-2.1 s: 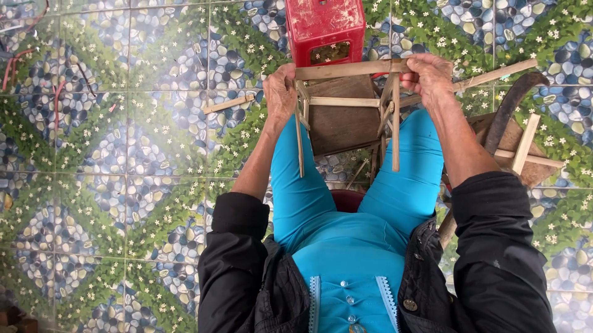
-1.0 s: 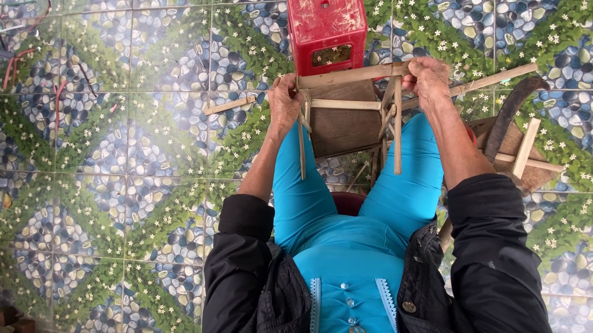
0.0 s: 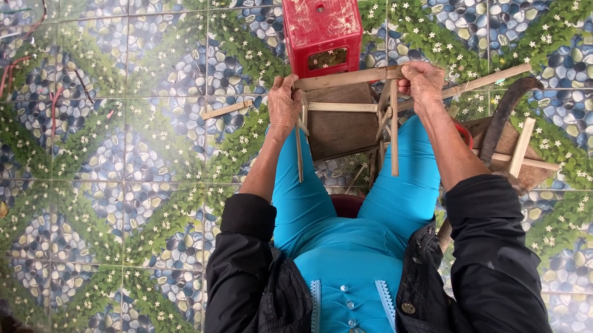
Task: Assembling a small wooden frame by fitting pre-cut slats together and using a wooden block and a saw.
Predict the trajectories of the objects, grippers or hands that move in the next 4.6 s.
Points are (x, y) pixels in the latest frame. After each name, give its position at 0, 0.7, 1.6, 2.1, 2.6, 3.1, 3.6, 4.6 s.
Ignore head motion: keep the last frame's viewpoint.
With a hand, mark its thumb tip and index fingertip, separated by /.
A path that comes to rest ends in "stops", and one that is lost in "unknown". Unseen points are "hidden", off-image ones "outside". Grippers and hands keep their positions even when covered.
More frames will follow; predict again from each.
flat wooden slat: (348, 79) (348, 79) (346, 79) (345, 80) (345, 81) (349, 78) (323, 92) (290, 113)
left hand: (292, 91)/(295, 77) (290, 92)/(295, 77) (290, 92)/(296, 81) (290, 93)/(295, 81) (290, 92)/(294, 80) (293, 95)/(283, 73) (366, 94)/(350, 72) (344, 108)/(332, 107)
right hand: (402, 65)/(400, 65) (400, 72)/(398, 64) (397, 74)/(397, 68) (396, 74)/(396, 69) (395, 73)/(396, 68) (403, 76)/(402, 69) (386, 85)/(385, 76) (377, 94)/(385, 72)

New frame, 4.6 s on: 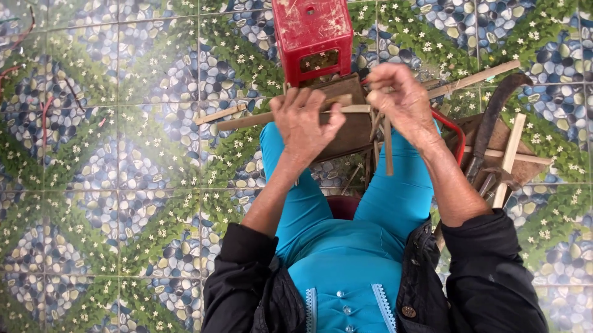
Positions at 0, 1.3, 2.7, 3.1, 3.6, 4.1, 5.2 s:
flat wooden slat: (283, 114) (244, 169) (285, 144) (289, 139) (289, 118) (312, 75) (548, 152)
small wooden frame: (347, 109) (337, 107) (337, 108) (340, 107) (348, 85) (382, 43) outside
left hand: (336, 106)/(323, 107) (281, 151)/(273, 159) (308, 126)/(307, 138) (312, 121)/(310, 133) (313, 97)/(313, 112) (324, 62)/(312, 85) outside/(592, 170)
right hand: (368, 92)/(375, 70) (384, 112)/(395, 108) (363, 107)/(379, 106) (362, 119)/(371, 119) (370, 99)/(380, 102) (403, 72)/(403, 72) outside

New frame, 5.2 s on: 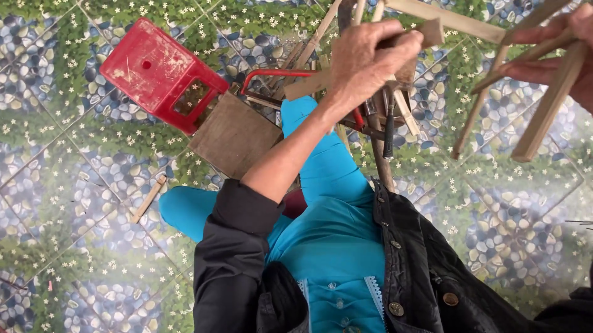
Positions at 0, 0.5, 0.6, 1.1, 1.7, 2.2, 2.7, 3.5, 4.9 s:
flat wooden slat: (359, 64) (413, 103) (411, 105) (374, 106) (344, 110) (330, 121) (331, 126) (292, 142) (292, 150)
small wooden frame: (459, 28) (494, 77) (499, 85) (521, 114) (467, 136) (448, 146) (456, 151) (448, 144) (455, 148)
left hand: (411, 39)/(400, 54) (466, 83)/(447, 100) (464, 88)/(444, 104) (424, 89)/(405, 105) (384, 98)/(375, 107) (364, 109)/(353, 116) (364, 115)/(354, 125) (318, 119)/(310, 138) (315, 129)/(309, 146)

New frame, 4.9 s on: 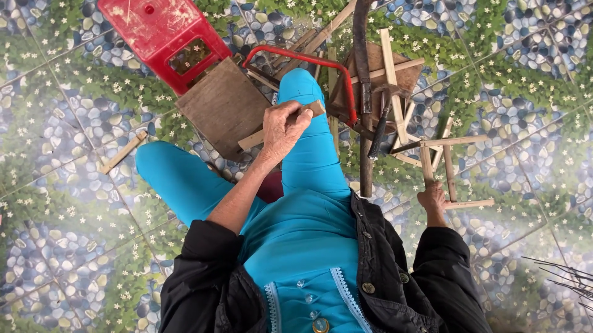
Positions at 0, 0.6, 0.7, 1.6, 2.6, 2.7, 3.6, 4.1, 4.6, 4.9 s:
flat wooden slat: (281, 127) (274, 130) (271, 129) (267, 135) (255, 138) (254, 139) (255, 133) (244, 131) (233, 135) (231, 139)
small wooden frame: (437, 165) (424, 160) (419, 158) (416, 151) (398, 183) (398, 183) (393, 193) (369, 166) stops
black-handled hammer: (382, 123) (382, 123) (382, 123) (382, 123) (382, 123) (382, 123) (382, 123) (373, 117) (389, 103) (401, 91)
left hand: (307, 110)/(298, 126) (302, 110)/(293, 126) (299, 110)/(292, 126) (292, 116)/(285, 130) (277, 121)/(274, 133) (275, 121)/(273, 133) (277, 116)/(272, 130) (263, 116)/(260, 127) (250, 117)/(248, 129) (247, 122)/(244, 135)
right hand: (423, 193)/(434, 186) (411, 166)/(432, 140) (407, 165)/(425, 136) (403, 164)/(417, 135) (381, 195)/(382, 172) (382, 193)/(382, 172) (380, 200)/(385, 173) (368, 132)/(376, 136) (380, 131)/(387, 130) (395, 113)/(402, 113)

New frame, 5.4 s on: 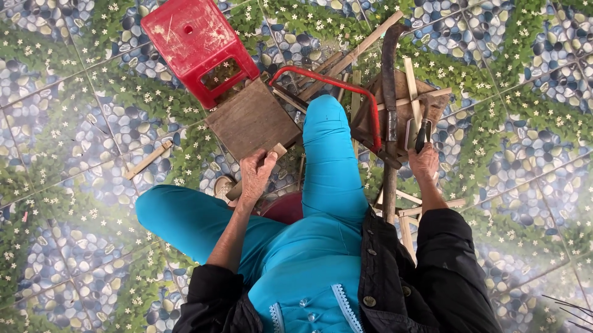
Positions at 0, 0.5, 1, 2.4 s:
flat wooden slat: (256, 173) (220, 175) (186, 153) (186, 168)
small brown wooden stool: (252, 123) (252, 123) (252, 123) (264, 129)
black-handled hammer: (424, 129) (428, 119) (413, 139) (413, 139)
left hand: (274, 157)/(269, 168) (232, 153)/(226, 169) (161, 124)/(169, 132) (153, 145)/(167, 147)
right hand: (413, 148)/(422, 149) (421, 128)/(418, 129) (293, 99)/(293, 97) (248, 122)/(274, 109)

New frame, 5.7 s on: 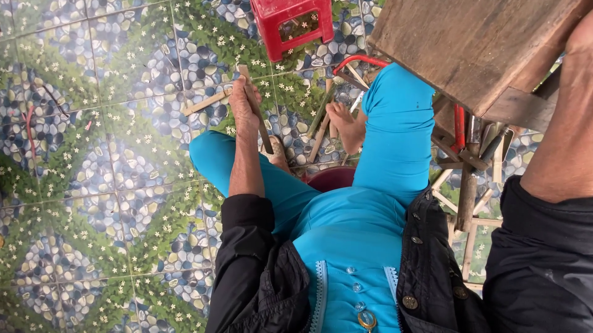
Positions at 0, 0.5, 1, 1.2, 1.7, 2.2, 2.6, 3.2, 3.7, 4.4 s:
flat wooden slat: (257, 111) (254, 114) (245, 127) (243, 133) (241, 136) (245, 135) (250, 134) (257, 133) (254, 134) (259, 141)
small brown wooden stool: hidden hidden (359, 45) (310, 65) (249, 109) (258, 109) (275, 92) (295, 61) (266, 101) (261, 91)
left hand: (242, 77)/(251, 85) (241, 81)/(248, 88) (227, 97)/(232, 99) (227, 107)/(231, 113) (224, 111)/(233, 117) (232, 105)/(244, 115) (244, 106)/(250, 113) (250, 103)/(255, 110) (248, 107)/(253, 117) (250, 113)/(254, 121)

